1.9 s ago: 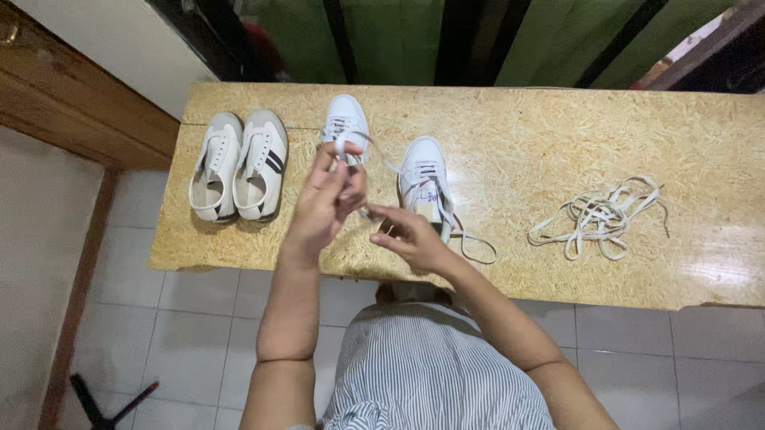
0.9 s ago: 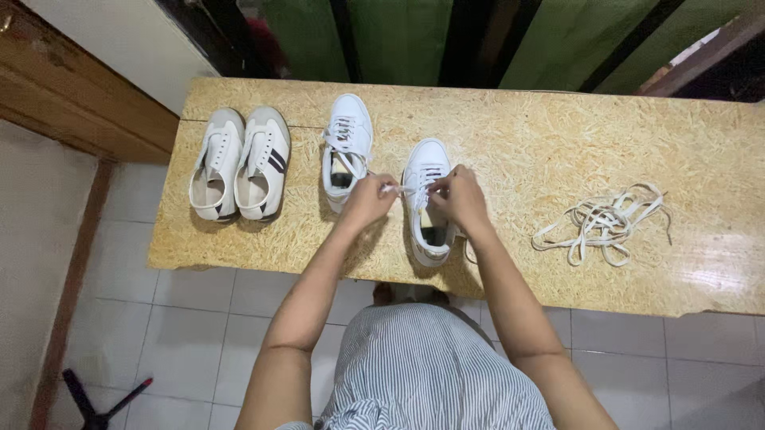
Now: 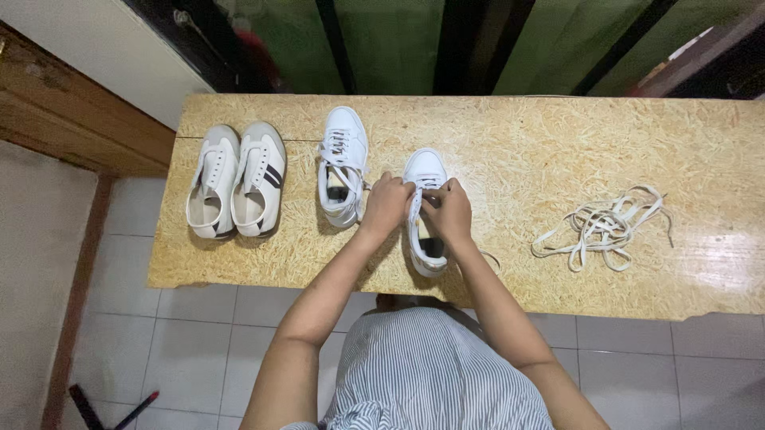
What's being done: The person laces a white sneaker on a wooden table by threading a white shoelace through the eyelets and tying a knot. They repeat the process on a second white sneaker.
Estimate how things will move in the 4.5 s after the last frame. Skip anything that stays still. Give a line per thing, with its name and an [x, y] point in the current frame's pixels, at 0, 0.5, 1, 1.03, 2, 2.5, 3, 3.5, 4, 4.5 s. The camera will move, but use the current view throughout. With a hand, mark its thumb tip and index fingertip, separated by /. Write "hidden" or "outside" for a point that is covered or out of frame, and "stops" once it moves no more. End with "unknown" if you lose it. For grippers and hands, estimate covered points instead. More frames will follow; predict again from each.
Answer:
white sneaker: [426, 210] [422, 208] [410, 200] [410, 200] [412, 201] [410, 201] [408, 206] stops
white shoelace: [418, 188] [411, 192] [479, 203] [479, 203] [438, 215] [438, 215] [415, 222] [395, 228] [383, 222] [375, 208]
left hand: [413, 194]/[410, 191] [418, 223]/[405, 195] [404, 210]/[402, 204] [404, 210]/[403, 203] [410, 214]/[403, 205] [403, 212]/[395, 201] [403, 213]/[403, 198] [378, 239]/[388, 235] [353, 256]/[369, 265] [348, 211]/[347, 217]
right hand: [419, 202]/[424, 192] [424, 198]/[428, 193] [634, 235]/[628, 224] [646, 241]/[640, 230] [413, 242]/[417, 237] [413, 237]/[415, 234] [413, 240]/[411, 240] [427, 237]/[436, 229] [427, 243]/[429, 237] [437, 218]/[416, 202]

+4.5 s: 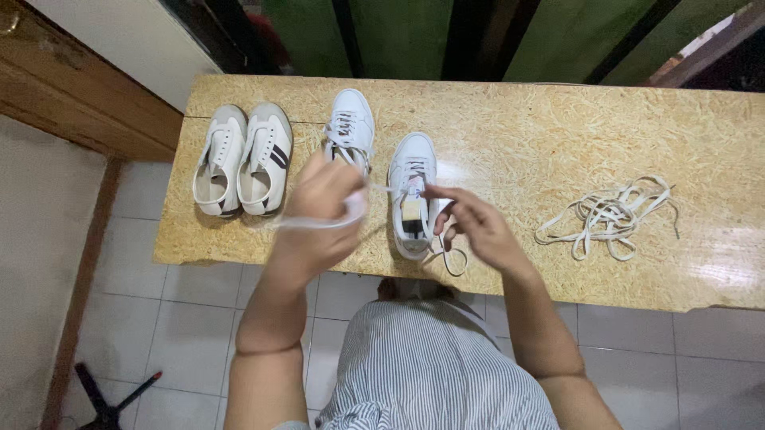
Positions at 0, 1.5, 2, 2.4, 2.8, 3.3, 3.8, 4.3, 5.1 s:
white shoelace: [388, 191] [439, 180] [438, 189] [410, 170] [436, 195] [440, 240] [441, 223] [445, 223] [385, 193]
left hand: [360, 194]/[359, 200] [420, 193]/[419, 185] [416, 190]/[417, 187] [348, 154]/[352, 149] [411, 202]/[397, 164] [399, 199]/[396, 181] [402, 197]/[400, 177] [429, 247]/[441, 230] [281, 198]/[286, 201]
right hand: [448, 206]/[426, 191] [435, 179]/[441, 176] [424, 201]/[437, 186] [442, 201]/[450, 175] [427, 207]/[424, 193] [446, 259]/[439, 260] [445, 232]/[448, 227] [449, 226]/[458, 226] [447, 233]/[457, 234]

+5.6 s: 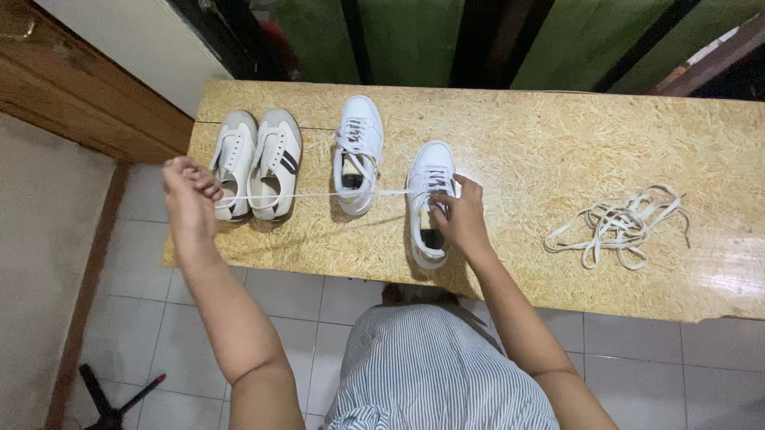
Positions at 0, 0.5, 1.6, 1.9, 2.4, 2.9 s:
white shoelace: [365, 193] [408, 190] [412, 187] [440, 196] [474, 229] [432, 188]
left hand: [174, 159]/[198, 171] [406, 192]/[408, 185] [426, 225]/[412, 199] [427, 216]/[417, 202] [420, 200]/[408, 189] [416, 184]/[417, 185]
right hand: [432, 210]/[434, 197] [432, 200]/[437, 193] [433, 203]/[437, 198] [490, 213]/[491, 218] [555, 218]/[563, 213] [438, 202]/[444, 198]

